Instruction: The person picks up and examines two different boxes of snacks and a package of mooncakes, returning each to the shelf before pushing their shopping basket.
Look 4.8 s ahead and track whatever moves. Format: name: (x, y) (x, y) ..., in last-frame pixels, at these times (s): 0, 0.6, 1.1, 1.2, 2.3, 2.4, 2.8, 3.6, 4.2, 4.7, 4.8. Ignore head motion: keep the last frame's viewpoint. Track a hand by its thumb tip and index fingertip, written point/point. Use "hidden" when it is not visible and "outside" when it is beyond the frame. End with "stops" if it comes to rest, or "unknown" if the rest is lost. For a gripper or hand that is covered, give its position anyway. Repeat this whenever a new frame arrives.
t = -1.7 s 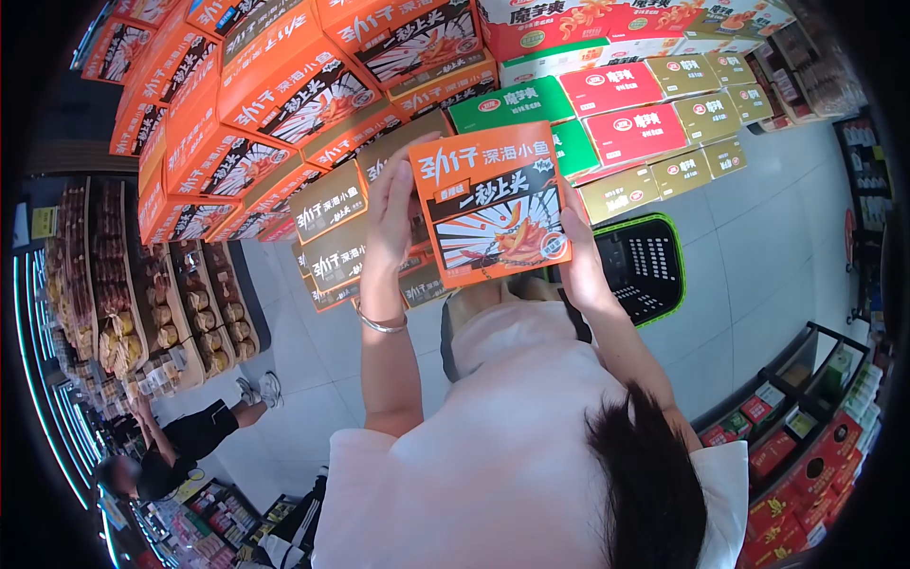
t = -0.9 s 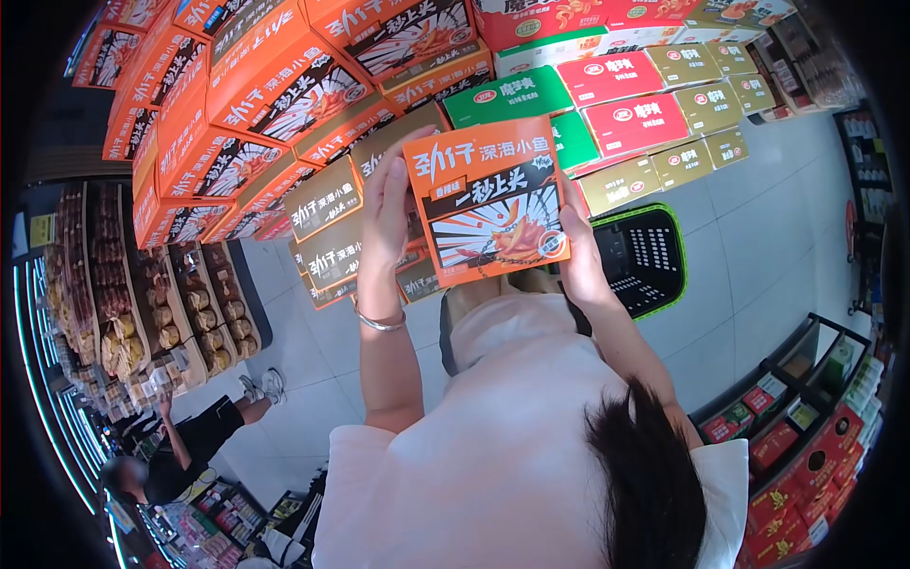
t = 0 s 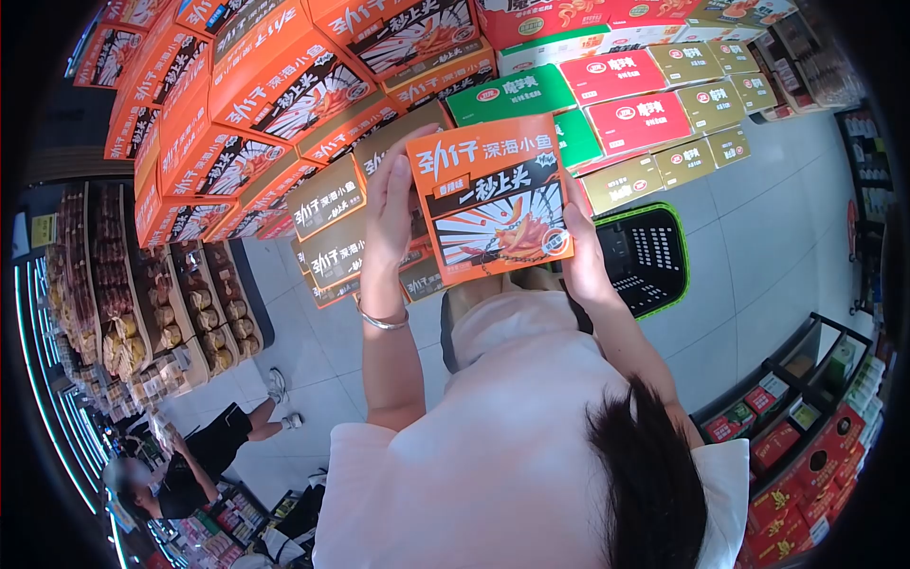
orange fish snack box: (491, 198) (496, 217) (484, 232) (494, 228) (517, 241) (517, 240) (517, 237) (520, 231) (529, 241) stops
left hand: (396, 152)/(429, 130) (389, 168)/(428, 138) (434, 224)/(444, 171) (447, 228)/(448, 169) (465, 230)/(458, 172) (465, 229)/(458, 170) (463, 227)/(459, 174) (394, 168)/(424, 155) (441, 199)/(445, 173) stops
right hand: (570, 202)/(548, 159) (576, 208)/(540, 177) (564, 221)/(512, 212) (556, 223)/(506, 215) unknown

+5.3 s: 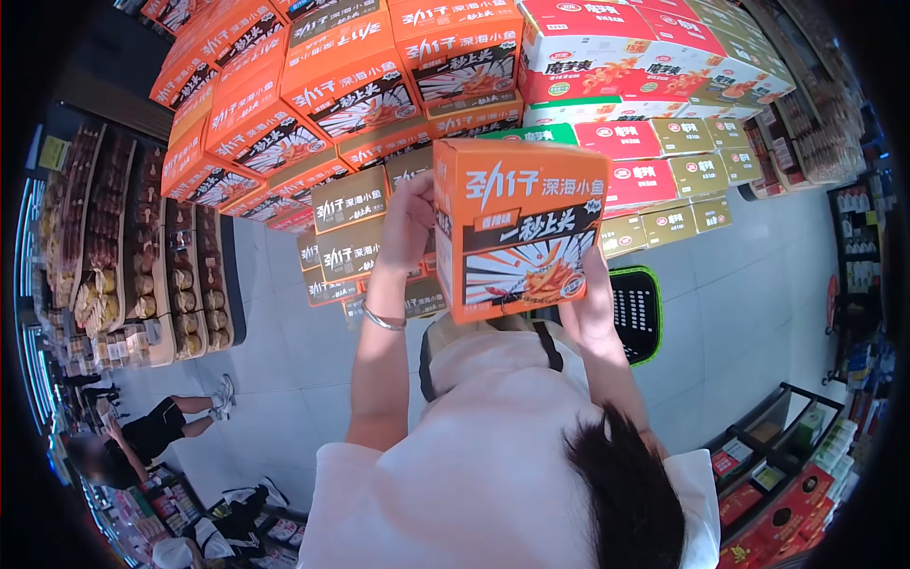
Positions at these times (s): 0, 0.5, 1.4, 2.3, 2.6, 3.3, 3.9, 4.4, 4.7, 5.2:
orange fish snack box: (518, 228) (505, 190) (459, 194) (461, 193) (489, 187) outside outside outside stops
left hand: (395, 174)/(449, 167) (402, 181)/(447, 158) (390, 177)/(445, 163) (378, 180)/(418, 156) (424, 236)/(435, 189) (379, 80)/outside unknown
right hand: (588, 249)/(568, 202) (558, 225)/(587, 170) (518, 258)/(540, 183) (500, 290)/(554, 192) (516, 276)/(584, 163) (478, 86)/outside outside (392, 13)/(384, 7) (414, 112)/(393, 86) (410, 237)/(403, 203)

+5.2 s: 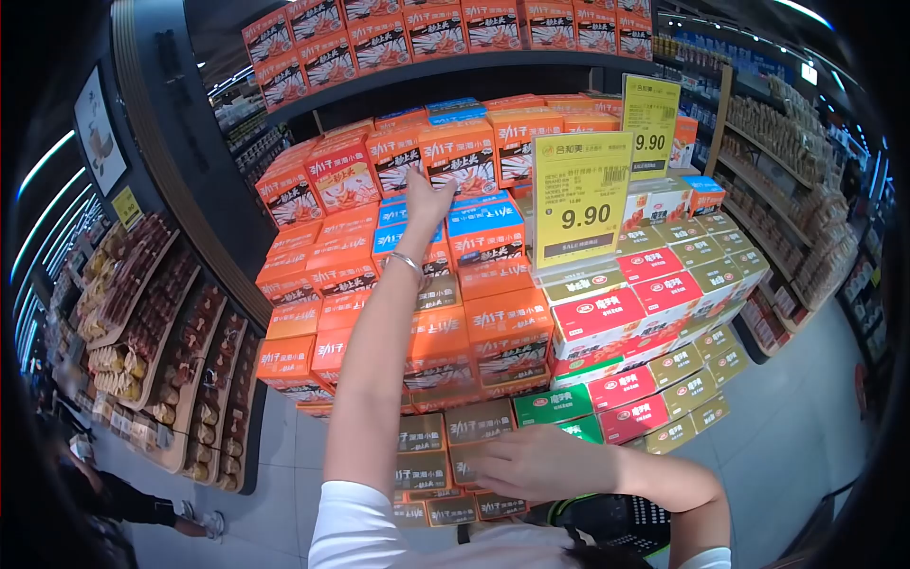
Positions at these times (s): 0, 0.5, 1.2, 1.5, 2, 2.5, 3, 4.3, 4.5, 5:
green and white konjac snack box: (576, 431) (576, 431) (576, 431) (576, 431) (576, 431) (561, 450) (570, 479) (503, 446) (508, 445) (512, 448)
left hand: (454, 180)/(418, 164) (546, 466)/(556, 456) (524, 477)/(529, 472) (519, 471)/(526, 471) (513, 466)/(521, 467) (509, 463)/(518, 462) (518, 478)/(521, 460) (445, 446)/(461, 427) (446, 444)/(465, 426) (456, 448)/(470, 432)
right hand: (485, 482)/(482, 465) (532, 495)/(528, 485) (547, 480)/(544, 473) (553, 480)/(559, 453) (548, 467)/(545, 432) (551, 468)/(547, 437) (565, 499)/(558, 465) (539, 459)/(553, 421) (544, 459)/(556, 425) (549, 461)/(560, 427)

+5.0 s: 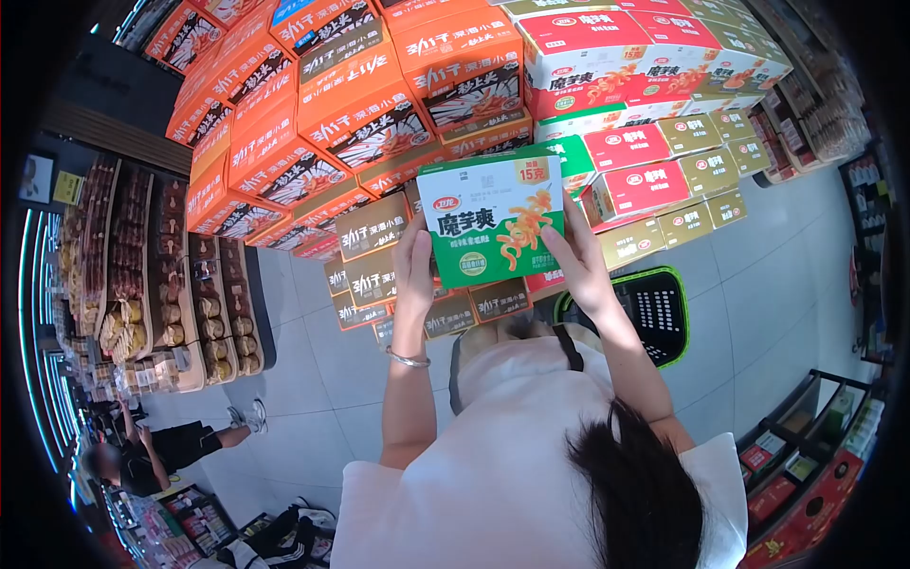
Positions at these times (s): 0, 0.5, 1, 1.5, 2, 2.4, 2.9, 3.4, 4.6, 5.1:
green and white konjac snack box: (492, 218) (519, 216) (518, 214) (518, 216) (513, 219) (563, 238) (596, 258) (575, 247) (560, 211) (557, 209)
left hand: (415, 228)/(434, 207) (457, 243)/(452, 205) (456, 243)/(454, 207) (455, 242)/(455, 210) (457, 246)/(457, 215) (505, 299)/(486, 235) (538, 295)/(533, 242) (530, 280)/(517, 232) (523, 245)/(529, 212) (520, 250)/(523, 221)
right hand: (545, 232)/(554, 184) (565, 226)/(569, 189) (564, 223)/(572, 182) (564, 227)/(573, 183) (560, 234)/(572, 185) (608, 265)/(612, 216) (628, 277)/(630, 249) (605, 262)/(611, 232) (588, 262)/(602, 222) (582, 266)/(592, 229)

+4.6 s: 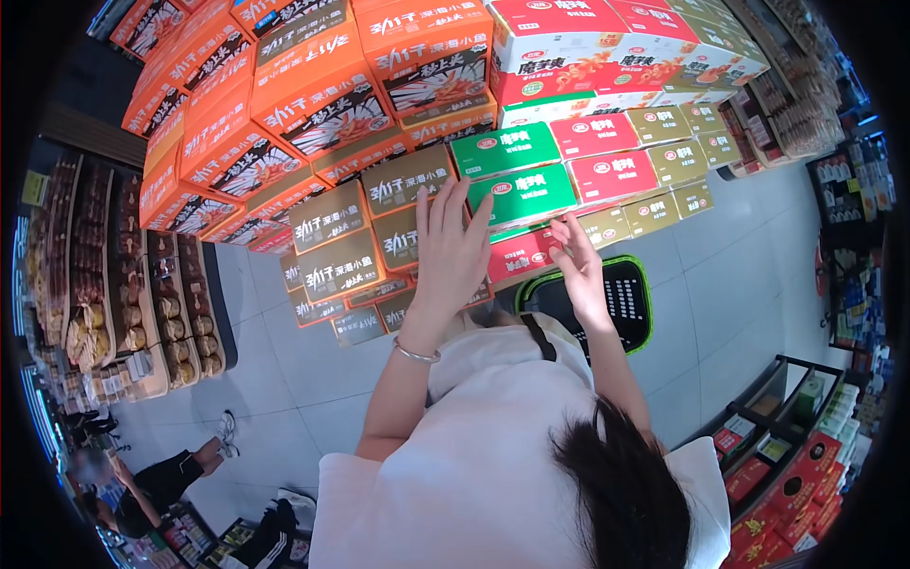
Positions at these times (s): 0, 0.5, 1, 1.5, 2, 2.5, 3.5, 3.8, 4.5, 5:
left hand: (486, 234)/(493, 200) (483, 240)/(486, 210) (484, 238)/(485, 209) (485, 240)/(487, 209) (527, 258)/(524, 216) (565, 364)/(590, 313) (585, 426)/(609, 407) (481, 352)/(473, 344) (497, 368)/(493, 374) (505, 364)/(503, 367)
right hand: (553, 252)/(567, 211) (547, 256)/(557, 218) (545, 257)/(552, 220) (546, 257)/(548, 217) (599, 287)/(581, 264) (598, 317)/(561, 302) (583, 387)/(569, 366) (615, 393)/(607, 378) (605, 353)/(609, 365) (619, 367)/(614, 370)

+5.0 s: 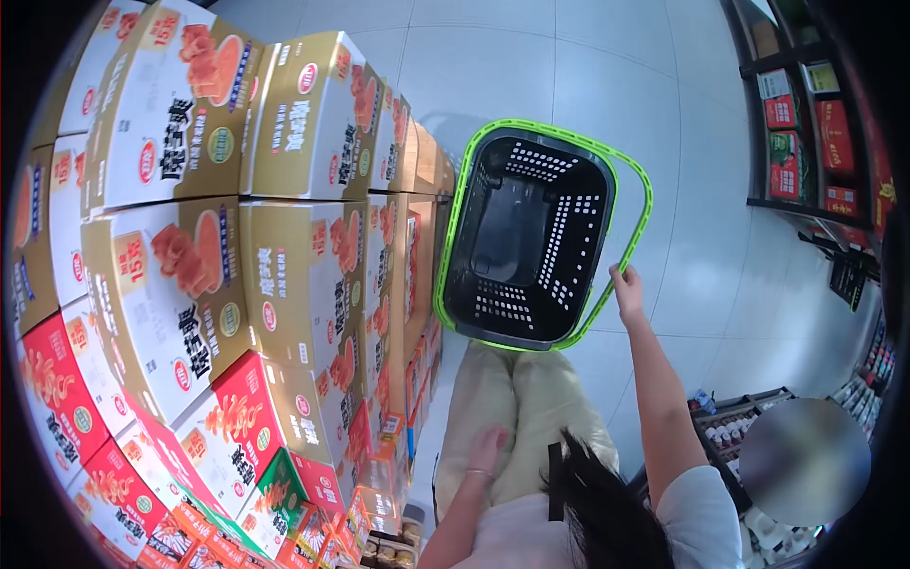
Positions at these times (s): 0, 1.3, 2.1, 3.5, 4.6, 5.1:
black shopping basket with green handles: (526, 235) (492, 436) (547, 321) (601, 3) outside outside
left hand: (495, 427)/(500, 425) (482, 527)/(482, 514) (494, 507)/(485, 494) (566, 255)/(551, 242) outside outside
right hand: (611, 267)/(612, 273) (533, 543)/(543, 531) (546, 506)/(555, 491) (643, 276)/(642, 268) outside outside

